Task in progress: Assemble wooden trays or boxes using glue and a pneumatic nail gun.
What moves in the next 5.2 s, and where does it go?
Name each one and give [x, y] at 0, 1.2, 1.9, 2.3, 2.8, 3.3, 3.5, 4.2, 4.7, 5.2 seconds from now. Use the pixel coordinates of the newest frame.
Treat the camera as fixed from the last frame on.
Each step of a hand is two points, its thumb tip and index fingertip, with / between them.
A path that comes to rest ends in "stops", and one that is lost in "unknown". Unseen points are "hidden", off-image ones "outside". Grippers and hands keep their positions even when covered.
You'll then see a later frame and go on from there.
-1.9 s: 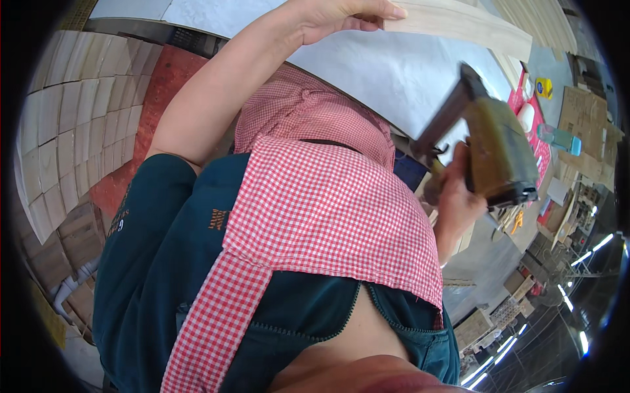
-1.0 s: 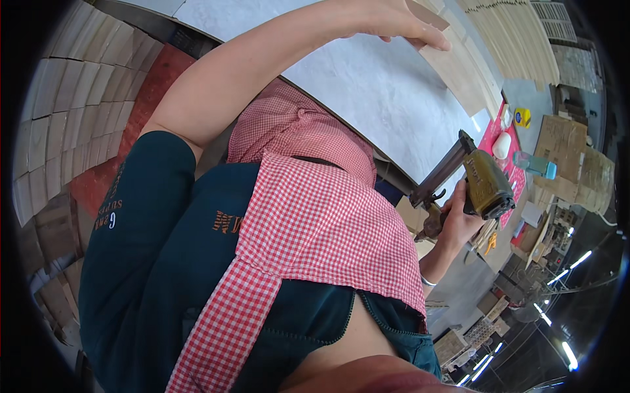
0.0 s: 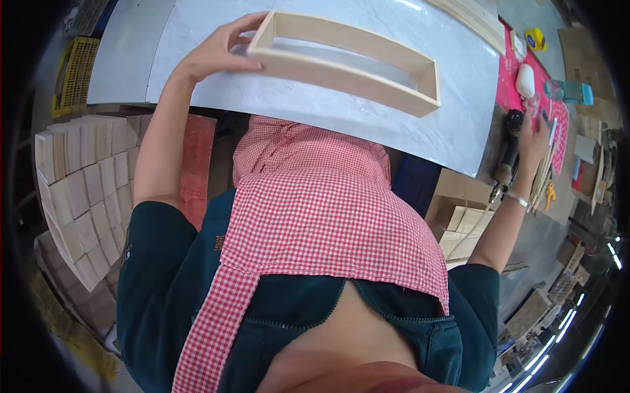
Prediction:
rectangular wooden box frame: [345, 62] [353, 55] [360, 42] stops
white glue bottle with red nozzle: [526, 80] [556, 85] [362, 41] [357, 34] [360, 9] [397, 16] [423, 31] [485, 77] [492, 95] [487, 112]
left hand: [262, 65]/[272, 17] [330, 77]/[340, 64] [359, 100]/[363, 73] [359, 99]/[362, 75] [358, 101]/[364, 76] [356, 102]/[361, 78] [355, 102]/[360, 79] [352, 99]/[355, 80] stops
right hand: [525, 117]/[536, 116] [562, 91]/[559, 93] [355, 50]/[380, 18] [345, 41]/[370, 10] [346, 11]/outside [388, 13]/[418, 3] [417, 26]/[445, 20] [487, 73]/[509, 77] [496, 92]/[513, 96] [490, 109]/[504, 108]

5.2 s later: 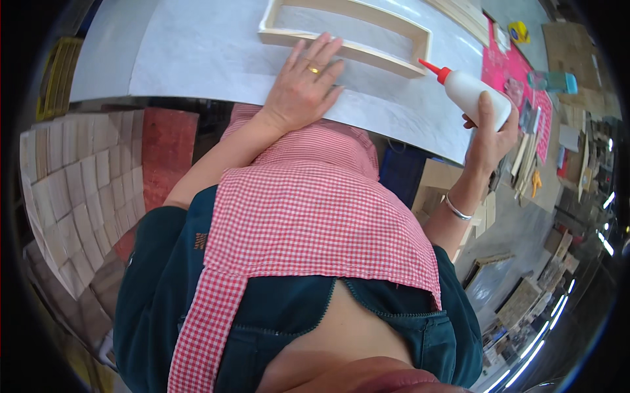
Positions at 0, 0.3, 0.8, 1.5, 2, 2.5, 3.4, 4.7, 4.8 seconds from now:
white glue bottle with red nozzle: [474, 96] [370, 46] [351, 36] [442, 84] [474, 108] [508, 92] hidden [506, 73] [506, 73]
left hand: [338, 86]/[342, 67] [341, 88]/[343, 72] [340, 86]/[342, 73] [336, 86]/[339, 72] [334, 87]/[338, 71] [330, 91]/[336, 71] [319, 85]/[330, 65] [314, 78]/[321, 58] [313, 78]/[320, 58]
right hand: [478, 92]/[490, 92] [380, 43]/[400, 33] [351, 31]/[380, 18] [449, 78]/[465, 76] [481, 103]/[494, 104] [505, 94]/[516, 104] [493, 207]/[491, 212] [460, 197]/[452, 213] [462, 198]/[453, 213]

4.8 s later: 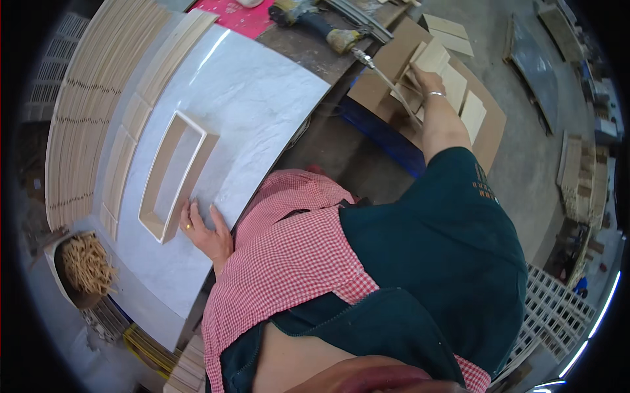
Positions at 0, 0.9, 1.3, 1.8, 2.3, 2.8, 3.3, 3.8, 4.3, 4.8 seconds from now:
thin wooden panel: [429, 61] [162, 180] [165, 182] [172, 180] [172, 185] [174, 177] [176, 175] [180, 179] [181, 176] [185, 179]
left hand: [211, 209]/[196, 201] [176, 237]/[167, 237] [170, 228]/[162, 228] [169, 233]/[163, 232] [169, 235]/[164, 234] [169, 237]/[164, 236] [169, 237]/[164, 237] [176, 247]/[172, 249] [184, 221]/[170, 230] [216, 158]/[191, 156]
right hand: [411, 66]/[429, 80] [202, 137]/[141, 132] [197, 133]/[139, 136] [201, 129]/[154, 133] [204, 141]/[158, 131] [210, 116]/[176, 116] [222, 123]/[224, 121] [229, 127]/[229, 128] [265, 65]/[258, 49] [274, 73]/[267, 62]

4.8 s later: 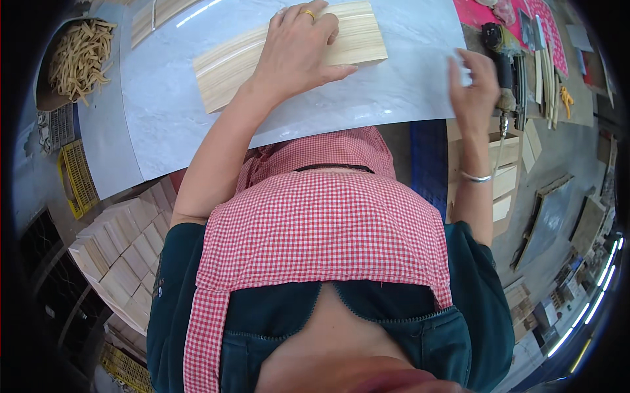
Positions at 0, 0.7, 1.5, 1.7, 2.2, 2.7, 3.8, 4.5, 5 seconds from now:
pneumatic nail gun: [503, 67] [503, 67] [505, 59] [524, 60] [466, 65] [462, 68] [432, 65] [368, 78] [351, 80]
thin wooden panel: [289, 51] [289, 53] [288, 43] [293, 44] [292, 49] [291, 52] [315, 46] [310, 38] [313, 26]
left hand: [348, 67]/[328, 40] [350, 66]/[330, 40] [356, 52]/[333, 27] [360, 53]/[339, 25] [364, 60]/[342, 35] [364, 66]/[342, 40] [284, 91]/[268, 70] [266, 106]/[256, 77] [278, 102]/[267, 71]
right hand: [455, 63]/[460, 52] [430, 62]/[431, 54] [500, 68]/[512, 66] [511, 68]/[519, 77] [447, 76]/[465, 90] [440, 79]/[457, 92] [408, 84]/[422, 81] [342, 114]/[360, 89] [326, 119]/[343, 94]

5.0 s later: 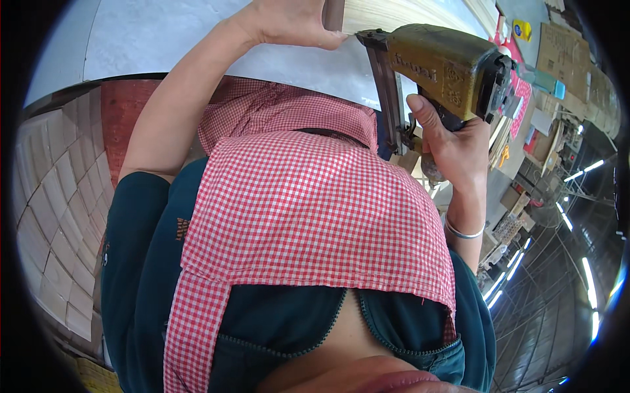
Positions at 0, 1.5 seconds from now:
thin wooden panel: [408, 15] [354, 11]
left hand: [328, 50]/[328, 14] outside
right hand: [409, 104]/[421, 91] [410, 117]/[427, 102]

